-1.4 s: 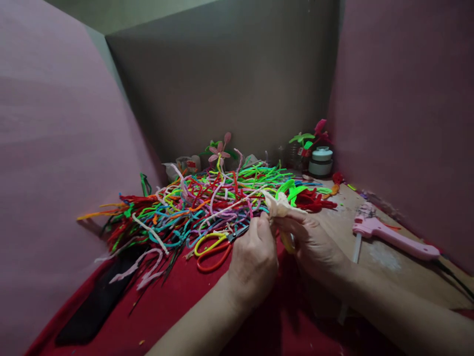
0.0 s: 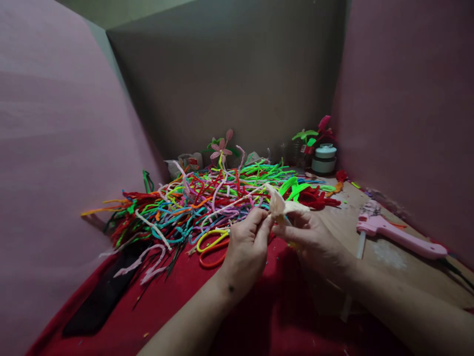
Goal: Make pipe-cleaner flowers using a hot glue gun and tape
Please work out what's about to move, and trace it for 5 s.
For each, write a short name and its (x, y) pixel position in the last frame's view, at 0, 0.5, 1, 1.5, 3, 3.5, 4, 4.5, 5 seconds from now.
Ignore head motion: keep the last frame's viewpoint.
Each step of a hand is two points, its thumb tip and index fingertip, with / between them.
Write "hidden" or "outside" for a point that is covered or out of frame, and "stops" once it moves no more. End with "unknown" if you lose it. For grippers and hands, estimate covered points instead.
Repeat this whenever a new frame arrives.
cream pipe-cleaner flower: (280, 207) (284, 208) (283, 205) (287, 204) (288, 202) (289, 201) (286, 202) stops
left hand: (272, 221)/(275, 231) (280, 223)/(277, 233) (274, 221)/(273, 237) (282, 222)/(281, 237) (282, 218)/(279, 236) (285, 228)/(282, 232) (280, 216)/(279, 231) (281, 225)/(279, 231) (278, 216)/(279, 229)
right hand: (275, 229)/(275, 216) (282, 223)/(289, 228) (279, 216)/(278, 218) (282, 218)/(278, 219) (283, 216)/(275, 214) (281, 217)/(281, 224) (281, 215)/(272, 216) (284, 212)/(280, 214) (281, 217)/(273, 218)

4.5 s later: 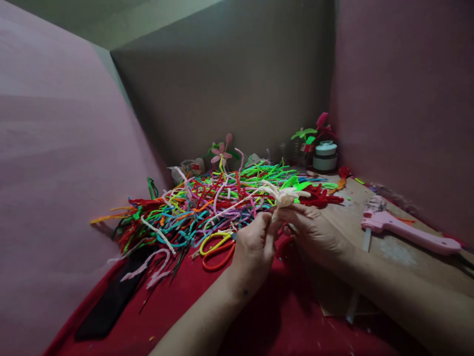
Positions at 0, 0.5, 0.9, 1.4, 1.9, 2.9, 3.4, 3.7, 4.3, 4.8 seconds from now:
cream pipe-cleaner flower: (283, 199) (283, 197) (287, 197) (283, 198) (285, 195) (265, 188) (268, 186) (266, 204) (267, 254) (269, 256)
left hand: (280, 224)/(279, 230) (276, 215)/(277, 228) (276, 218)/(283, 230) (274, 219)/(275, 230) (277, 215)/(280, 230) (255, 205)/(255, 198) (269, 209)/(267, 218) (253, 203)/(268, 190) (293, 216)/(287, 211) (271, 208)/(259, 227)
right hand: (281, 211)/(278, 212) (278, 216)/(271, 217) (280, 215)/(274, 218) (278, 216)/(275, 218) (280, 212)/(268, 216) (267, 207)/(261, 212) (270, 207)/(265, 214) (269, 215)/(270, 232) (273, 262)/(276, 285) (278, 259)/(256, 270)

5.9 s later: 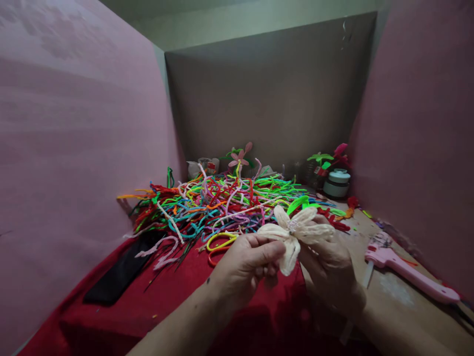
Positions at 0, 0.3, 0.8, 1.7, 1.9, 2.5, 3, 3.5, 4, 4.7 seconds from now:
cream pipe-cleaner flower: (292, 231) (291, 237) (298, 230) (301, 230) (299, 231) (293, 243) (292, 253) (292, 252) (291, 252) (295, 249)
left hand: (285, 245)/(282, 257) (302, 251)/(290, 251) (307, 241)/(302, 247) (281, 230)/(281, 234) (282, 236)/(278, 227) (292, 224)/(309, 212) (298, 220)/(285, 225) (303, 224)/(297, 230) (302, 228)/(292, 232) (288, 218)/(278, 236)
right hand: (297, 242)/(287, 243) (298, 245)/(286, 242) (302, 242)/(291, 236) (300, 243)/(292, 243) (298, 242)/(289, 244) (294, 251)/(280, 244) (296, 261)/(282, 255) (294, 259)/(280, 250) (295, 264)/(283, 261) (295, 259)/(287, 257)

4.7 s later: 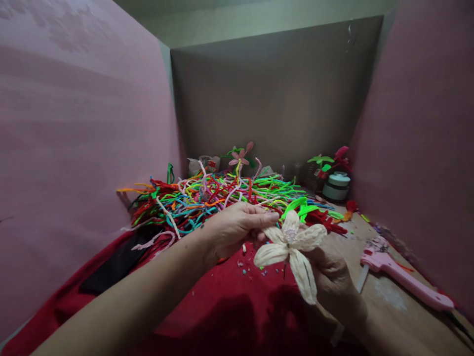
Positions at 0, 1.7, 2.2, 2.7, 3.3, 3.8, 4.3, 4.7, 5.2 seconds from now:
cream pipe-cleaner flower: (290, 247) (290, 251) (286, 254) (306, 218) (306, 214) (303, 213) (308, 216) (299, 216) (298, 214)
left hand: (284, 217)/(273, 234) (283, 204)/(292, 210) (292, 236)/(285, 239) (273, 214)/(272, 217) (293, 233)/(290, 237) (298, 225)/(291, 241) (300, 234)/(301, 249) (290, 231)/(289, 242) (295, 228)/(291, 236)
right hand: (290, 257)/(282, 255) (286, 260)/(279, 256) (285, 260)/(276, 254) (303, 228)/(291, 225) (302, 220)/(297, 231) (301, 222)/(299, 220) (300, 227)/(304, 229) (293, 227)/(292, 222) (295, 224)/(291, 222)

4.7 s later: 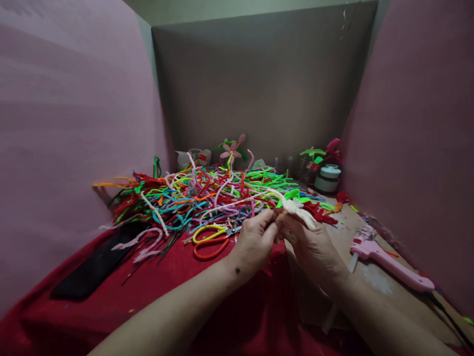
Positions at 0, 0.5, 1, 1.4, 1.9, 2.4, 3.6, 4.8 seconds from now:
left hand: (282, 223)/(281, 234) (287, 219)/(283, 228) (294, 229)/(289, 226) (287, 220)/(285, 232) (290, 222)/(291, 231) (283, 219)/(278, 236) (285, 218)/(280, 235) (285, 218)/(283, 231)

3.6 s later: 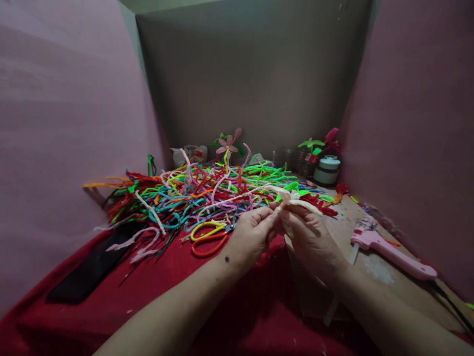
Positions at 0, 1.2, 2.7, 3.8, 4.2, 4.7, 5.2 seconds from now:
left hand: (282, 212)/(278, 229) (282, 212)/(280, 225) (284, 218)/(283, 225) (280, 214)/(284, 225) (287, 220)/(282, 233) (285, 223)/(290, 231) (283, 235)/(291, 231)
right hand: (281, 214)/(279, 208) (283, 210)/(280, 211) (284, 209)/(281, 216) (288, 208)/(281, 207) (289, 206)/(280, 213) (290, 205)/(282, 213) (289, 205)/(287, 216)

